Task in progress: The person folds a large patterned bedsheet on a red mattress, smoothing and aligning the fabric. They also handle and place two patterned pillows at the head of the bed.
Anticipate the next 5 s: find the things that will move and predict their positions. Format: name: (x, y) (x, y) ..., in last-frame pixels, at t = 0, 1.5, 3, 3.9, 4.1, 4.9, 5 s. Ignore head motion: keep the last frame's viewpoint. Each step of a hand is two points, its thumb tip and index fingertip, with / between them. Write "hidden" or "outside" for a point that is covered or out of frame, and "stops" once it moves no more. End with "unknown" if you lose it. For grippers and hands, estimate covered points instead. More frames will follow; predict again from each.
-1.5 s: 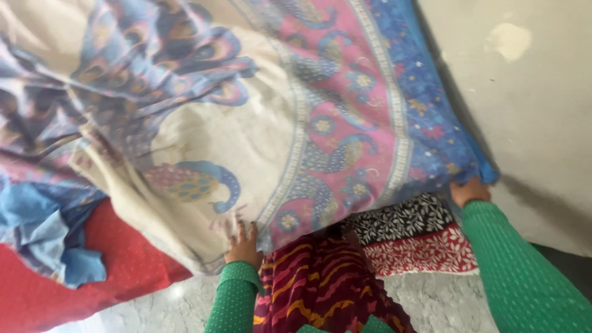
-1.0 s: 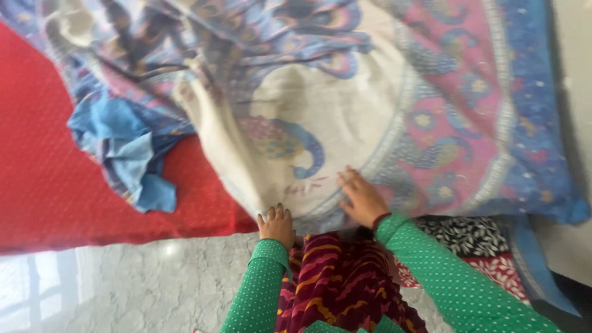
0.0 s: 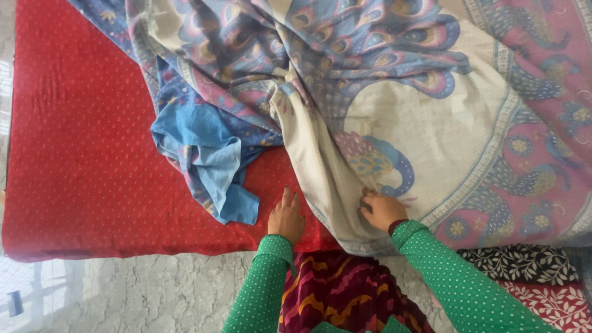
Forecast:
peacock patterned bedsheet: (361, 116) (307, 91) (145, 174) outside (18, 210) (34, 224) outside
left hand: (301, 217)/(294, 193) (208, 191)/(209, 191) (87, 306)/(98, 286) outside outside (20, 250)/(32, 245) outside
right hand: (364, 210)/(365, 202) (330, 229)/(342, 213) (101, 327)/(104, 310) outside/(24, 330) outside/(28, 323) outside outside

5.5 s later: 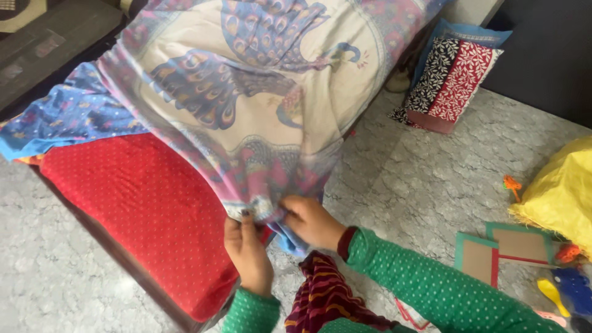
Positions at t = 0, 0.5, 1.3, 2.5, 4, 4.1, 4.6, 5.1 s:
peacock patterned bedsheet: (254, 83) (243, 105) (168, 109) (134, 140) outside outside outside outside
left hand: (244, 216)/(250, 209) (250, 223)/(269, 213) (220, 220)/(243, 217) (81, 273)/(101, 266) outside/(25, 241) outside/(22, 254) outside outside
right hand: (283, 216)/(280, 212) (254, 221)/(240, 225) (208, 240)/(198, 244) (142, 277)/(146, 245) (25, 290)/(23, 261) (20, 284)/(15, 262) (50, 279)/(33, 252) (76, 238)/(87, 228)

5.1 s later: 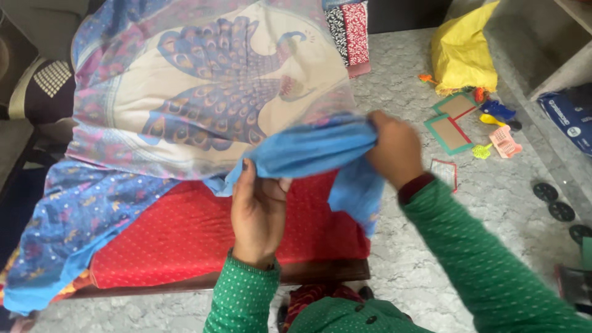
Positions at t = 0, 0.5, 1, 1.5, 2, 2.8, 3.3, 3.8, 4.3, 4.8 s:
peacock patterned bedsheet: (217, 102) (203, 101) (200, 98) (206, 120) (217, 151) (230, 173) (236, 166) (231, 168) (221, 166) (220, 155)
left hand: (250, 166)/(270, 151) (344, 176)/(342, 146) (195, 185)/(196, 166) (244, 252)/(249, 232) (275, 280)/(276, 278) (275, 305)/(278, 284) (282, 304)/(283, 296) (284, 313)/(287, 304) (276, 304)/(270, 292) (268, 251)/(262, 258)
right hand: (360, 132)/(365, 118) (323, 110)/(316, 81) (510, 118)/(505, 101) (469, 174)/(454, 183) (423, 255)/(417, 241) (424, 274)/(416, 256) (423, 277)/(421, 266) (425, 285)/(427, 278) (399, 300)/(401, 288) (340, 290)/(336, 275)

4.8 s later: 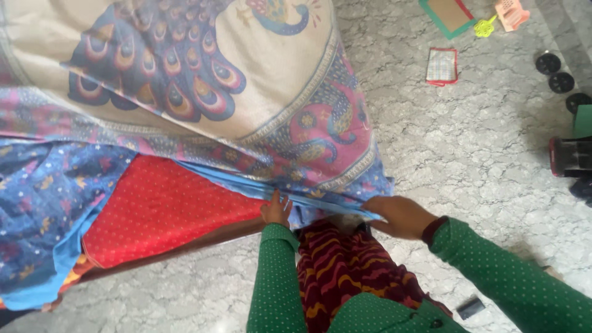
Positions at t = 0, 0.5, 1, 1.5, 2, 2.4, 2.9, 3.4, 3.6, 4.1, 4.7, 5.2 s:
peacock patterned bedsheet: (190, 93) (166, 96) (164, 106) (189, 112) (153, 131) (137, 135) (119, 131) (97, 115) (97, 119) (61, 159) (45, 178) (80, 176)
left hand: (276, 191)/(270, 198) (267, 202)/(273, 203) (240, 216)/(246, 207) (188, 271)/(189, 268) (162, 270)/(169, 259) (47, 298)/(53, 293) (83, 299)/(89, 292) outside (2, 303)/outside outside/(7, 298) outside outside
right hand: (371, 224)/(363, 209) (309, 240)/(297, 204) (296, 244)/(296, 236) (283, 242)/(283, 234) (213, 295)/(217, 285) (214, 289)/(217, 279) outside/(75, 315) (107, 300)/(114, 289) (110, 283)/(117, 275) outside outside outside

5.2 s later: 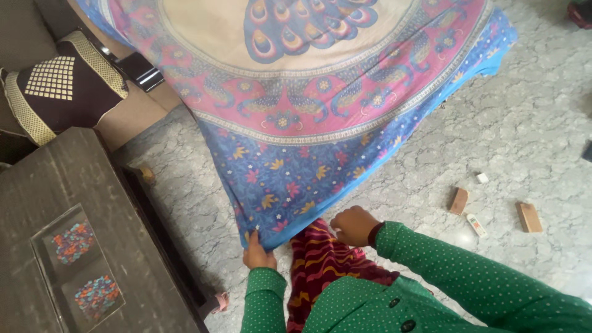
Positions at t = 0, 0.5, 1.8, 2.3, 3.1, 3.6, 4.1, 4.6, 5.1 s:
peacock patterned bedsheet: (305, 74) (275, 78) (271, 111) (271, 105) (272, 80) (279, 76) (283, 96) (271, 85) (261, 76)
left hand: (254, 233)/(250, 230) (269, 245)/(268, 231) (223, 244)/(216, 244) (230, 243)/(219, 234) (259, 158)/(273, 154) (281, 173)/(293, 171) (280, 234)/(286, 236) (252, 194)/(249, 175) (239, 204)/(244, 194)
right hand: (340, 234)/(340, 230) (282, 230)/(282, 241) (284, 245)/(284, 249) (270, 200)/(277, 207) (288, 152)/(285, 152) (290, 171)/(287, 173) (281, 202)/(289, 211) (260, 207)/(259, 185) (249, 198)/(251, 179)

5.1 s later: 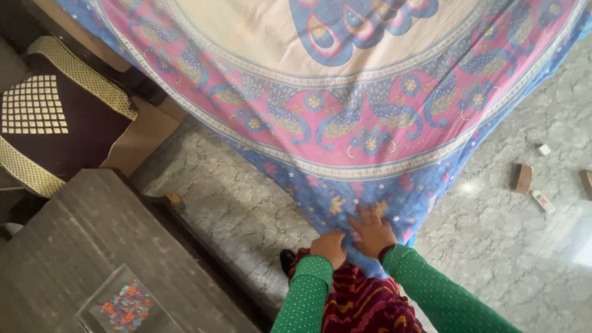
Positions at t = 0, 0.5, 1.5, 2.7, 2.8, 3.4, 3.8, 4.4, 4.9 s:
peacock patterned bedsheet: (342, 83) (329, 62) (270, 20) (242, 33) (245, 32) (258, 28) (260, 22) (276, 29) (295, 30)
left hand: (344, 249)/(341, 232) (244, 230)/(240, 215) (205, 117)/(181, 105) (185, 79)/(189, 88) (192, 75)/(195, 83) (195, 38)/(200, 51) (181, 52)/(187, 54) (204, 71)/(189, 59) (246, 148)/(275, 130)
right hand: (355, 241)/(350, 215) (334, 239)/(349, 217) (242, 131)/(252, 114) (261, 135)/(261, 139) (275, 138)/(269, 144) (313, 147)/(310, 148) (326, 166)/(328, 164) (358, 225)/(355, 218) (364, 223)/(367, 222)

